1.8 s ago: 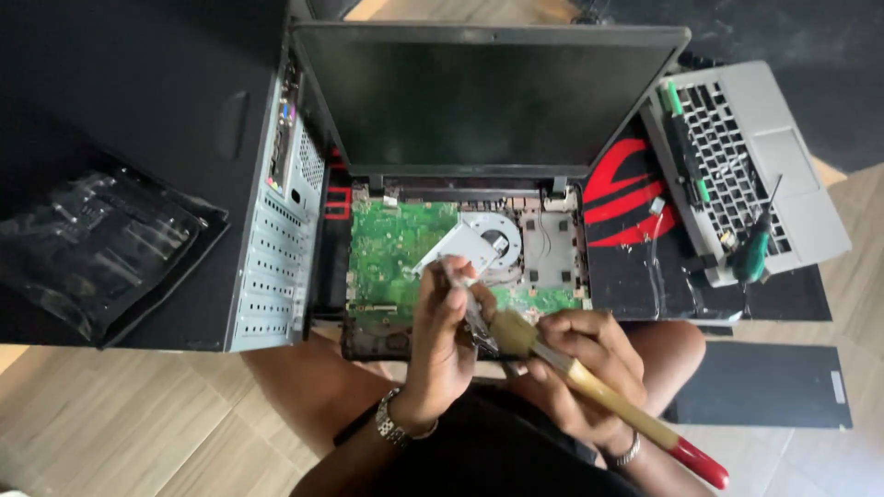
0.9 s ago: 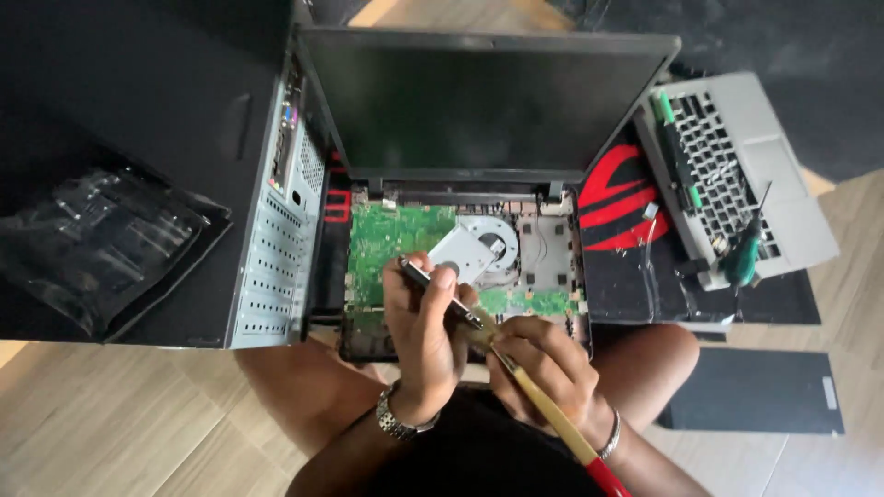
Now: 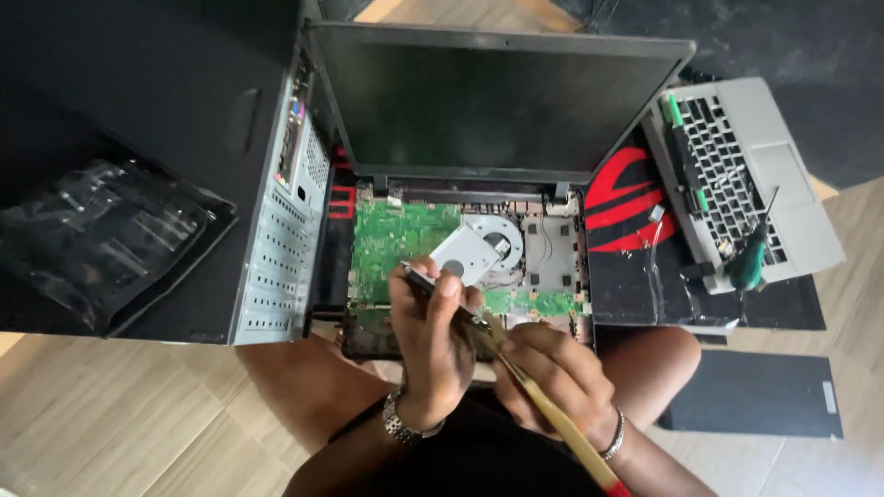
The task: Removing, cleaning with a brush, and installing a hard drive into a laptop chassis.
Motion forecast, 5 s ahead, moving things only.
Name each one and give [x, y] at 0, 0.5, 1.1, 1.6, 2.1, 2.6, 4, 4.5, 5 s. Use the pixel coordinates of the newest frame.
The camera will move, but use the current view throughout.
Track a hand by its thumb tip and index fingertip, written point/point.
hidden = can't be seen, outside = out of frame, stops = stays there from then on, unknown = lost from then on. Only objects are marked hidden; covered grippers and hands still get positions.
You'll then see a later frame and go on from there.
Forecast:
paintbrush with red-tipped wooden handle: [547, 407] [561, 395] [628, 355] [619, 364] [533, 423] [631, 269] [577, 315] [589, 389] [793, 293]
hard drive with teal circuit board: [445, 295] [440, 293] [491, 301] [495, 318] [494, 317] [499, 304] [464, 258] [466, 257] [471, 264]
left hand: [449, 279]/[433, 277] [445, 279]/[423, 275] [472, 293]/[461, 293] [460, 327]/[481, 294] [442, 327]/[486, 267] [523, 329]/[526, 278] [504, 277]/[484, 256] [505, 278]/[491, 252] [503, 284]/[498, 248]
right hand: [501, 361]/[511, 345] [501, 348]/[505, 339] [533, 311]/[533, 310] [532, 326]/[534, 312] [516, 383]/[506, 350] [560, 254]/[587, 235] [545, 310]/[546, 302] [568, 390]/[535, 359] [720, 298]/[729, 282]

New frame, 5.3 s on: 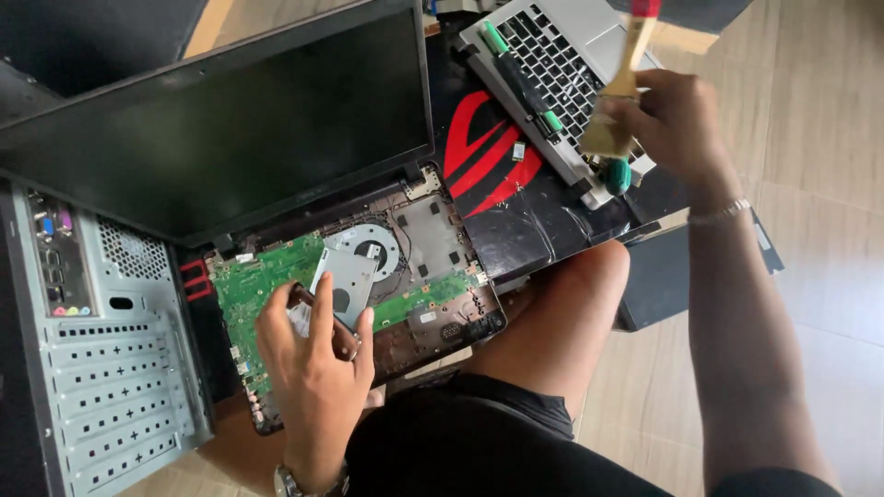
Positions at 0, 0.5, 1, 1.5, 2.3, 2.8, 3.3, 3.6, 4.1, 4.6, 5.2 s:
paintbrush with red-tipped wooden handle: [623, 80] [557, 83] [557, 93] stops
hard drive with teal circuit board: [315, 320] [300, 370] [405, 337] [443, 335] [437, 329] [437, 311] [432, 318] [417, 321] [421, 331] [421, 327] [390, 338]
silver metal drive caddy: [344, 283] [344, 283] [344, 283] [332, 291] [333, 314] [367, 324] [392, 323] [398, 320] [414, 323] [415, 325] [389, 336]
left hand: [365, 311]/[326, 274] [325, 364]/[296, 310] [338, 355]/[383, 283] [350, 297]/[298, 277] [322, 324]/[307, 333] [384, 349]/[343, 310] [350, 348]/[353, 313] [359, 344]/[372, 295] [382, 346]/[380, 308] [403, 355]/[385, 297] [372, 343]/[361, 312]
right hand: [601, 105]/[615, 102] [570, 101]/[581, 87] [437, 327]/[433, 318] [467, 335]/[468, 323] [469, 331]/[457, 310] [458, 323]/[471, 266] [454, 317]/[467, 277] [442, 321]/[461, 274] [446, 338]/[446, 307] [452, 336]/[450, 315] [426, 379]/[414, 343]

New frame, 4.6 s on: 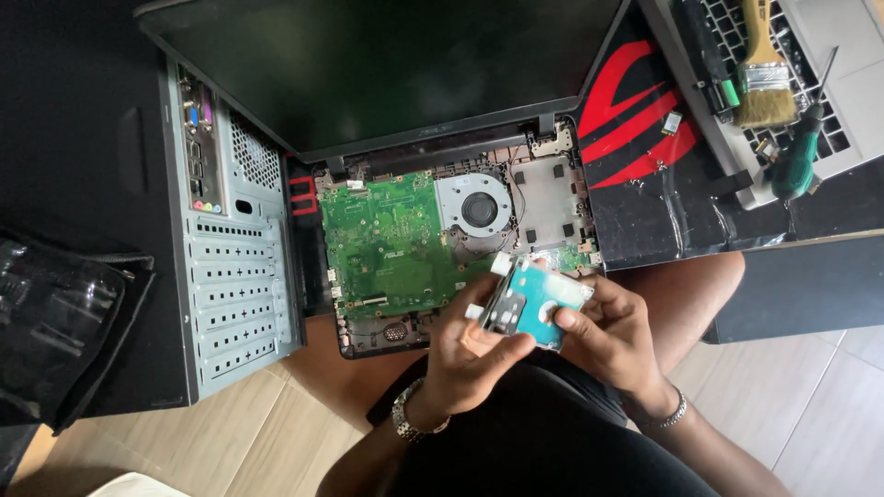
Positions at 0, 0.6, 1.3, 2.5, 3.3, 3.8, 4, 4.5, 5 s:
hard drive with teal circuit board: [536, 304] [504, 309] [510, 367] hidden hidden hidden hidden hidden hidden
silver metal drive caddy: [525, 298] [500, 305] [508, 368] [603, 314] [635, 253] [605, 198] [572, 178] [552, 192] [552, 193]
left hand: [525, 333]/[511, 265] [485, 309]/[476, 273] [510, 345]/[555, 280] [534, 328]/[546, 303] [503, 246]/[508, 240] [499, 253]/[506, 243] [491, 253]/[509, 242] stops
right hand: [561, 319]/[560, 296] [536, 361]/[529, 320] [548, 374]/[543, 306] [629, 286]/[637, 258] [680, 232]/[704, 222] [648, 175]/[675, 159] [597, 143]/[630, 133] [557, 159]/[582, 147] [554, 159]/[569, 136]

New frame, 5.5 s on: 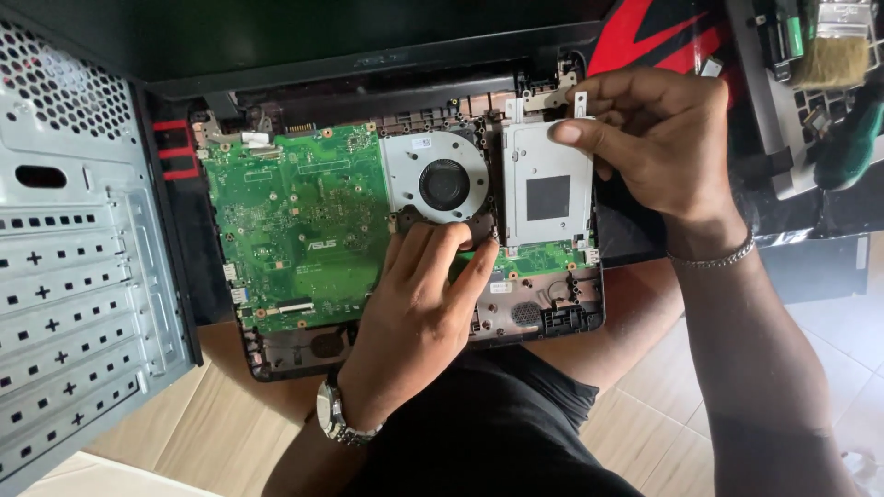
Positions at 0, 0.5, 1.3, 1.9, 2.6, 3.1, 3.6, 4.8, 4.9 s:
left hand: [457, 259]/[487, 246] [460, 263]/[491, 246] [478, 266]/[490, 252] [509, 281]/[495, 252] [512, 281]/[496, 254] [513, 281]/[497, 254] [511, 278]/[495, 250] stops
right hand: [553, 129]/[571, 101] [548, 129]/[573, 81] [545, 119]/[566, 83] [555, 110]/[572, 77] [558, 114]/[576, 78] [565, 108]/[582, 80] [557, 117]/[576, 83] [554, 114]/[571, 83] [553, 111]/[572, 80]

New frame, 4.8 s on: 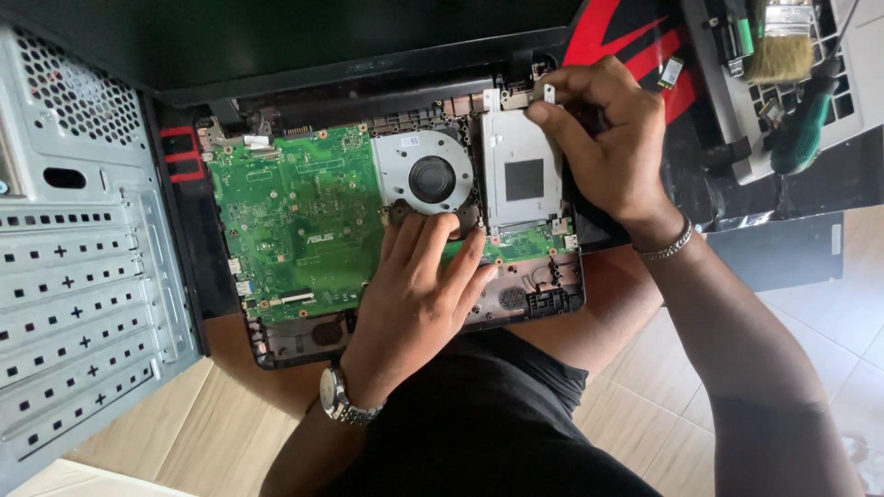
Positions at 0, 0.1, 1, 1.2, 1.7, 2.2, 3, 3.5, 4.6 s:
left hand: [491, 260]/[477, 236] [492, 260]/[477, 237] [498, 268]/[478, 247] [495, 259]/[479, 241] [506, 209]/[510, 174] [498, 205]/[491, 161] [471, 189]/[498, 145] [475, 194]/[501, 138] [481, 193]/[503, 129]
right hand: [530, 110]/[545, 81] [529, 108]/[545, 79] [525, 114]/[531, 88] [528, 116]/[532, 88] [534, 113]/[533, 95] [537, 112]/[542, 87] [544, 109]/[548, 92] [507, 150]/[521, 110] [740, 22]/[716, 10]

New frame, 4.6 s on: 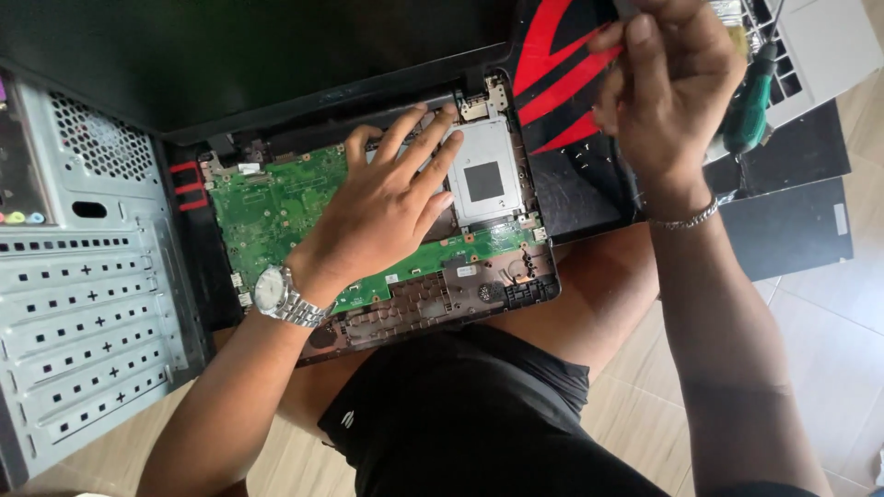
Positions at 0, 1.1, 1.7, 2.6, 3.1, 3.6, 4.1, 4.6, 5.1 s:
left hand: [450, 196]/[460, 136] [448, 196]/[458, 138] [456, 209]/[457, 135] [455, 230]/[442, 141] [451, 228]/[439, 148] [442, 208]/[426, 123] [439, 202]/[423, 118] [435, 199]/[425, 122] [430, 195]/[422, 125]
right hand: [638, 20]/[619, 13] [590, 203]/[569, 119] [504, 212]/[505, 189] [495, 212]/[500, 176] [484, 212]/[482, 171] [494, 219]/[457, 155] [489, 215]/[456, 138] [479, 160]/[464, 117] [477, 136]/[455, 102]

